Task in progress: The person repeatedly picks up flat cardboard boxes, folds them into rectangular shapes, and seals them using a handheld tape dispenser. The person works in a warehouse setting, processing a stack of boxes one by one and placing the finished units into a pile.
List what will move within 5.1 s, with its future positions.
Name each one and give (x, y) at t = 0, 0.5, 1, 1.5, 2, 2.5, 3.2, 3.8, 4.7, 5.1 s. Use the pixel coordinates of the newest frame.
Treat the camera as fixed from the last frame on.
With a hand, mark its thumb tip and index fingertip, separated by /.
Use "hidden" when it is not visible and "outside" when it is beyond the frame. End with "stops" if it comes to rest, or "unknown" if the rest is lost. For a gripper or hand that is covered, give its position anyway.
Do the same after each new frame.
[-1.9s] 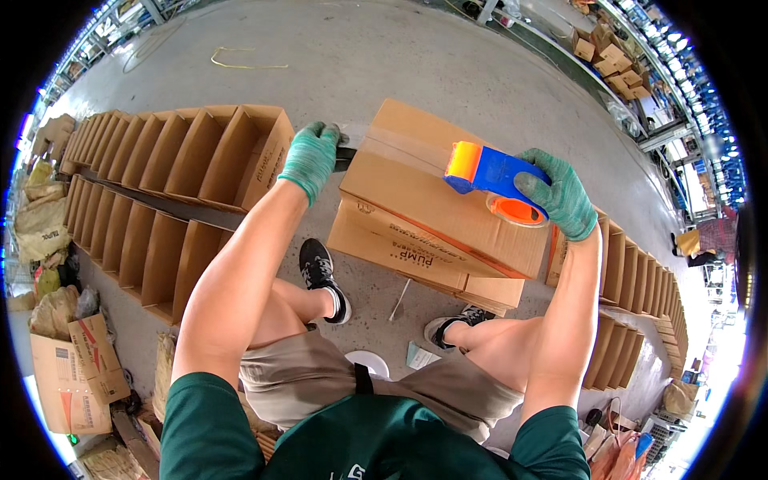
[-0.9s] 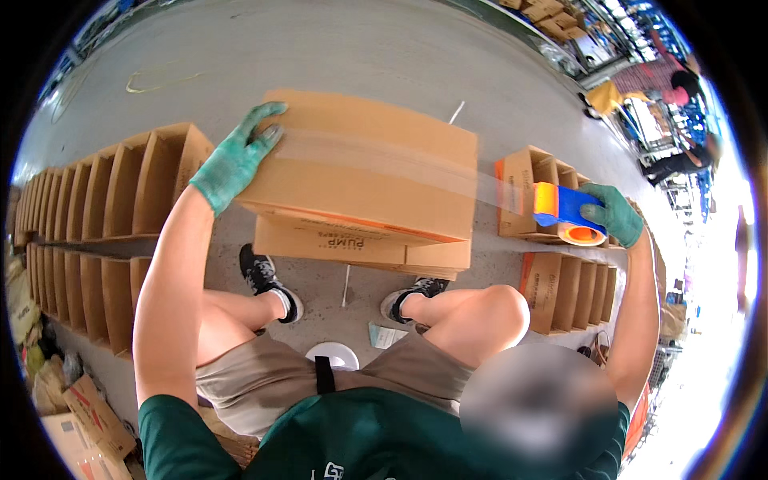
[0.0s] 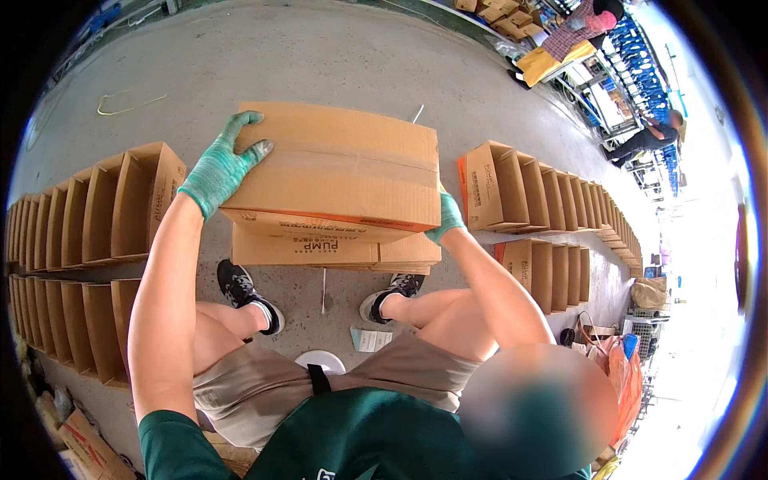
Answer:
blue and orange tape dispenser: hidden hidden hidden (420, 200) (420, 200) (420, 200) (420, 200) (420, 200) (434, 185) (418, 232)
brown cardboard pump box: (336, 172) (310, 177) (323, 176) (439, 145) (529, 223) (496, 280) (507, 272) (523, 272) stops
brown cardboard pump box: (334, 251) (334, 251) (334, 251) (334, 251) (334, 251) (334, 251) (334, 251) (334, 251) (297, 167) (281, 151)
left hand: (269, 146)/(263, 123) (261, 143)/(250, 110) (245, 131)/(253, 135) (157, 132)/(182, 102) (337, 108)/(341, 56) (283, 118)/(286, 93) (273, 153)/(273, 134) (214, 183)/(218, 171) (202, 154)/(202, 146) (168, 157)/(170, 139)
right hand: (429, 182)/(423, 179) (348, 105)/(345, 94) (425, 137)/(434, 122) (539, 132)/(477, 117) (533, 305)/(536, 302) (493, 316)/(510, 318) (502, 297)/(501, 284) (474, 202)/(470, 189) (413, 197)/(416, 189) (410, 162)/(416, 148)

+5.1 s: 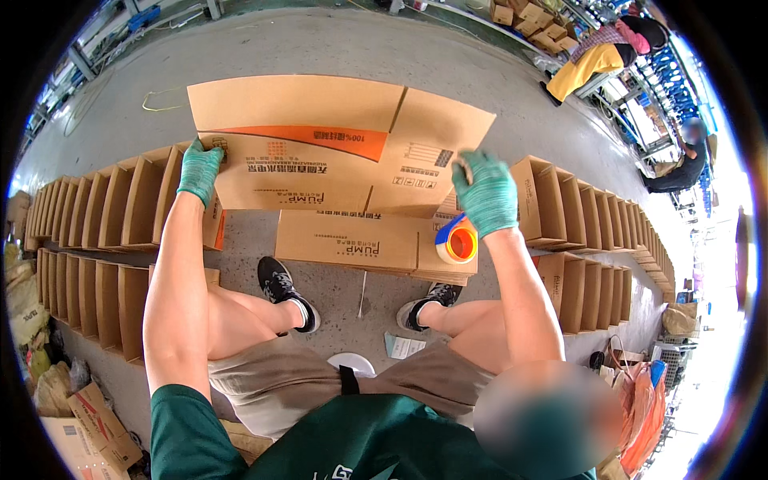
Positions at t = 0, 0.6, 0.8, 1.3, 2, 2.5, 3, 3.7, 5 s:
blue and orange tape dispenser: (456, 240) (456, 240) (456, 240) (456, 240) (456, 240) (456, 240) (483, 183) (432, 143) (421, 134)
brown cardboard pump box: (340, 146) (332, 140) (351, 140) (368, 155) (373, 170) (377, 176) (377, 174) (376, 173) (369, 170)
left hand: (220, 151)/(222, 134) (225, 159)/(223, 133) (274, 182)/(272, 150) (287, 141)/(273, 133) (287, 140)/(288, 118) (282, 144)/(286, 122) (284, 144)/(287, 123) (301, 131)/(298, 105) (278, 115)/(287, 128)
right hand: (455, 171)/(461, 158) (469, 144)/(456, 123) (446, 155)/(422, 124) (478, 132)/(473, 114) (449, 156)/(449, 136) (469, 165)/(466, 155) (475, 205)/(470, 198) (458, 137)/(447, 135) (448, 141)/(451, 142)

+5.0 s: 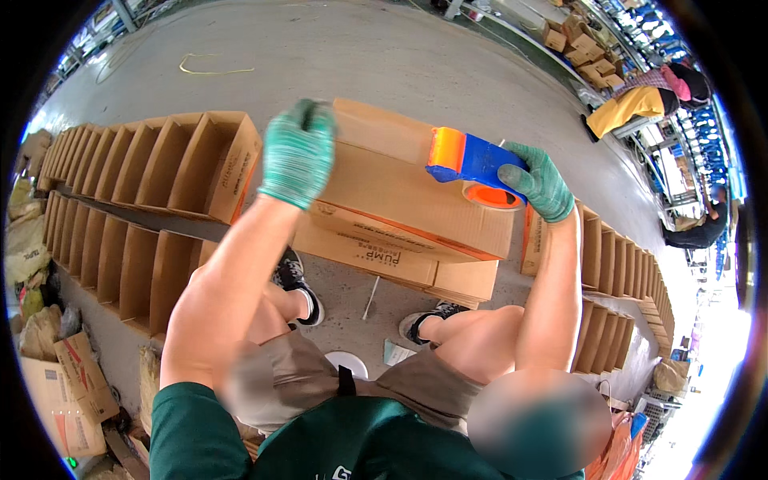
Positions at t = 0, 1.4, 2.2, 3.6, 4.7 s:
blue and orange tape dispenser: (476, 167) (566, 221) hidden hidden (488, 234)
brown cardboard pump box: (408, 182) (421, 185) (422, 183) (413, 181) (535, 328)
left hand: (326, 109)/(332, 124) (346, 133)/(352, 121) (359, 144)/(350, 117) (315, 115)/(323, 119) (362, 100)/(369, 83)
right hand: (494, 171)/(494, 170) (577, 221)/(578, 218) (499, 244)/(501, 231) (545, 177)/(512, 165) (529, 378)/(522, 376)

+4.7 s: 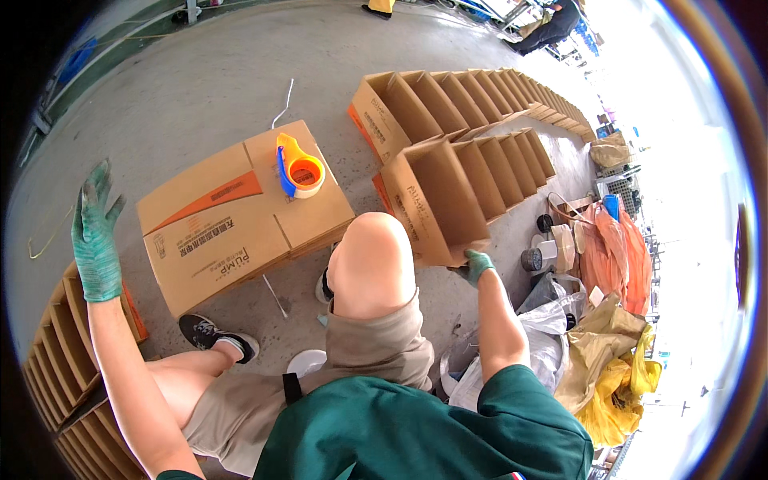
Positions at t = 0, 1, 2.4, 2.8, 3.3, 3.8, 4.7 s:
blue and orange tape dispenser: (299, 168) (299, 168) (286, 148) (274, 198) stops
brown cardboard pump box: (432, 202) (437, 192) (418, 190) stops
brown cardboard pump box: (240, 216) (240, 216) (197, 206) (163, 200) (145, 213) (166, 188) (195, 197)
left hand: (87, 191)/(99, 164) (146, 209)/(148, 202) (119, 238)/(118, 230) (81, 271)/(76, 256) (80, 277)/(73, 261) (110, 264)/(98, 234) (119, 226)/(101, 204)
right hand: (464, 245)/(459, 248) (444, 215)/(437, 201) (295, 172)/(292, 162) (272, 154)/(280, 149) (237, 124)/(211, 111) (233, 151)/(208, 147) (252, 131)/(240, 118)

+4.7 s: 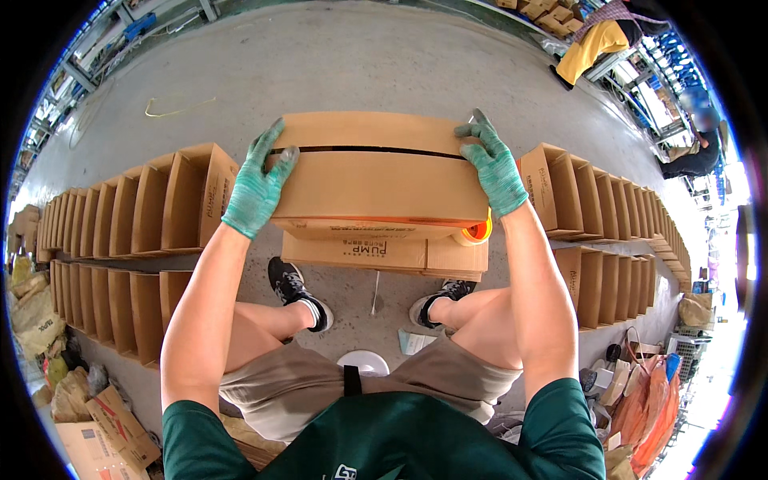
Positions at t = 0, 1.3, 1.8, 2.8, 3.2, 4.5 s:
blue and orange tape dispenser: (475, 230) (523, 119) (428, 143) (422, 140) (413, 141) (408, 143)
left hand: (293, 152)/(281, 120) (285, 154)/(290, 126) (296, 141)/(295, 115) (365, 130)/(375, 140) (358, 133)/(371, 140) (310, 138)/(320, 126)
right hand: (462, 152)/(457, 134) (540, 124)/(532, 102) (459, 140)/(429, 117) (454, 134)/(428, 118) (441, 142)/(422, 120) (431, 140)/(422, 128)

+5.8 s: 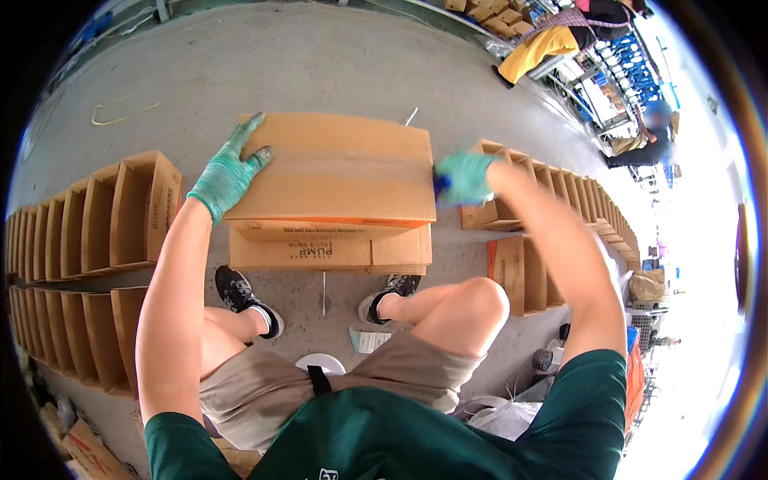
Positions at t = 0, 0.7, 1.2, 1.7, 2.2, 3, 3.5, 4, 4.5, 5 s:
blue and orange tape dispenser: (442, 184) hidden hidden (415, 193) (415, 193) (415, 193) (415, 193) (415, 193) (408, 173) (394, 175)
brown cardboard pump box: (332, 172) (330, 174) (327, 175) (320, 104) (438, 137) (475, 281) (481, 273) (513, 275) (508, 266) (508, 266)
left hand: (268, 151)/(260, 116) (255, 151)/(253, 118) (251, 149)/(242, 121) (148, 139)/(181, 118) (354, 140)/(369, 61) (274, 159)/(283, 142) (272, 189)/(274, 175) (235, 204)/(237, 190) (221, 196)/(223, 189) (209, 172)/(210, 177)
right hand: (439, 205)/(435, 192) (437, 145)/(436, 139) (346, 142)/(366, 108) (518, 133)/(467, 111) (540, 218)/(532, 208) (477, 315)/(500, 308) (485, 296)/(491, 288) (517, 280)/(524, 276) (395, 197)/(393, 188) (372, 207)/(372, 196)

